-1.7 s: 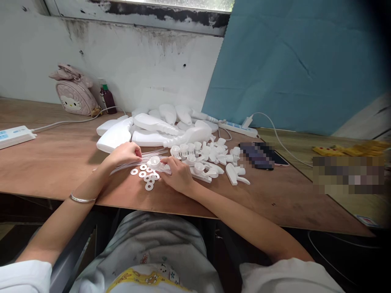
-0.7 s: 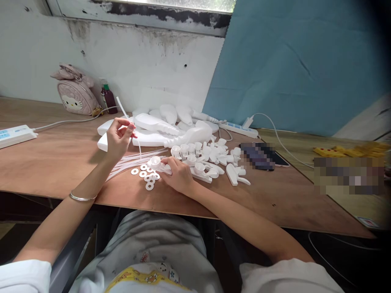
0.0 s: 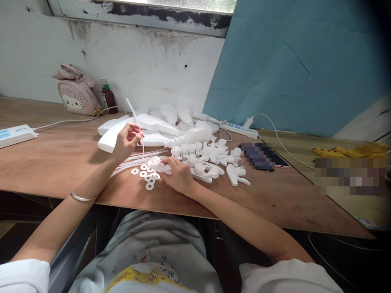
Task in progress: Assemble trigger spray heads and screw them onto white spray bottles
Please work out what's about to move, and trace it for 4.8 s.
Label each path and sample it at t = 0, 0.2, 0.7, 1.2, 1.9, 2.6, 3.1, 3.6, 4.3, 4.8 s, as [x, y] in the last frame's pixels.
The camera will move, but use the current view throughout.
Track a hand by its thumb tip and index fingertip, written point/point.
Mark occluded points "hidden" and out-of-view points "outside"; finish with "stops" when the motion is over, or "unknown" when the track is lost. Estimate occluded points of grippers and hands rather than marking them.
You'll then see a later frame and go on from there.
thin white dip tube: [137, 124] [148, 129] [154, 119] [133, 114] [123, 114] [126, 115] [126, 114] [120, 115] [122, 115] [124, 114]
left hand: [144, 135]/[141, 132] [149, 143]/[147, 140] [152, 149]/[151, 148] [153, 149]/[149, 147] [152, 148]/[148, 145] [153, 150]/[149, 147] stops

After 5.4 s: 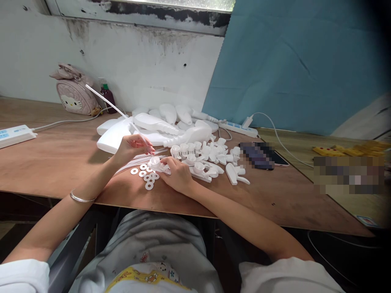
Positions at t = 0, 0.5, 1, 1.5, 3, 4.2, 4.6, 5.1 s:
thin white dip tube: [122, 114] [123, 114] [130, 114] [127, 114] [129, 114] [113, 128] [113, 128] [111, 134]
left hand: [152, 150]/[148, 148] [153, 150]/[149, 148] [151, 150]/[149, 147] [152, 151]/[148, 148] [155, 154]/[150, 152] [155, 159]/[146, 161] [156, 159]/[145, 163] [153, 159]/[146, 166]

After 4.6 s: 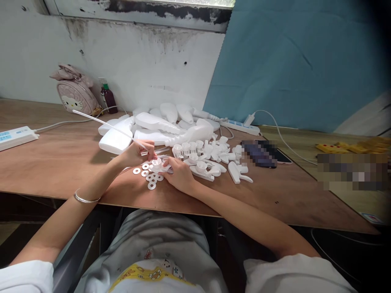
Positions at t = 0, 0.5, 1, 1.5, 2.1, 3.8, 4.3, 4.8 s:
thin white dip tube: [115, 128] [113, 134] [120, 126] [128, 117] [132, 124] [177, 111] [177, 112] hidden
white trigger spray head: [162, 166] [162, 167] [162, 167] [164, 161] [164, 161] [221, 130] [221, 130] [192, 141]
white spray bottle: [117, 138] [117, 138] [117, 138] [117, 138] [117, 138] hidden hidden [139, 139]
left hand: [158, 159]/[148, 162] [156, 159]/[148, 165] [158, 160]/[155, 162] [156, 152]/[156, 149] [141, 131]/[143, 133] unknown
right hand: [160, 172]/[165, 168] [160, 173]/[165, 169] [161, 172]/[165, 168] [161, 167]/[168, 159] [162, 166]/[168, 162] [219, 132]/[219, 127] [221, 132]/[221, 128] [189, 138]/[191, 138]

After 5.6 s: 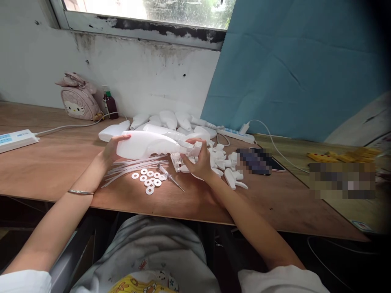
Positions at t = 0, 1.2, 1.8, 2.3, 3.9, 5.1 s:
white trigger spray head: [195, 149] [198, 148] [192, 152] [187, 155] [192, 148] [190, 149]
left hand: [132, 136]/[137, 136] [135, 136]/[140, 136] [125, 127]/[129, 127] unknown
right hand: [183, 155]/[190, 144] [189, 149]/[193, 142] [179, 155]/[187, 148] [174, 158]/[183, 149] [179, 150]/[183, 149] [182, 148]/[180, 152]

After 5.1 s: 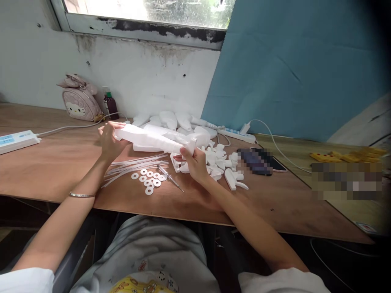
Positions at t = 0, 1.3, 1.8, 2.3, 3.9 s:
white trigger spray head: [189, 149] [169, 161] [62, 88] [75, 91] [64, 88]
white spray bottle: [144, 139] [127, 144] [100, 135] [92, 139] [86, 133]
left hand: [133, 138]/[123, 129] [155, 159]/[159, 149] [101, 108]/[84, 100] [101, 108]/[92, 105] [90, 153]/[79, 149]
right hand: [181, 148]/[179, 152] [161, 170]/[155, 168] [158, 172]/[153, 174] [157, 174]/[153, 182] [153, 177]/[154, 188]

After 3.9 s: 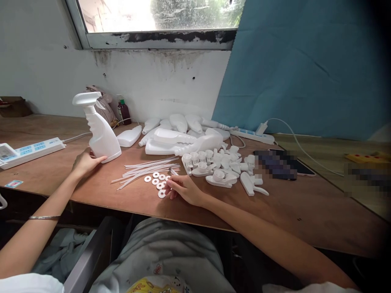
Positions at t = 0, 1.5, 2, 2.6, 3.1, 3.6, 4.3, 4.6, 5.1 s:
white trigger spray head: [87, 100] [87, 92] stops
white spray bottle: [103, 138] [100, 122] stops
white trigger spray head: [187, 160] [189, 159] [189, 161] [184, 159] [181, 168] [180, 170] [174, 195] [174, 193] [175, 186]
right hand: [166, 181]/[167, 191] [179, 172]/[175, 168] [188, 166]/[186, 164] [185, 167]/[182, 167] [179, 175]/[180, 165] [178, 181]/[181, 168] [173, 201]/[166, 190] [173, 197]/[169, 189] [175, 190]/[173, 186]

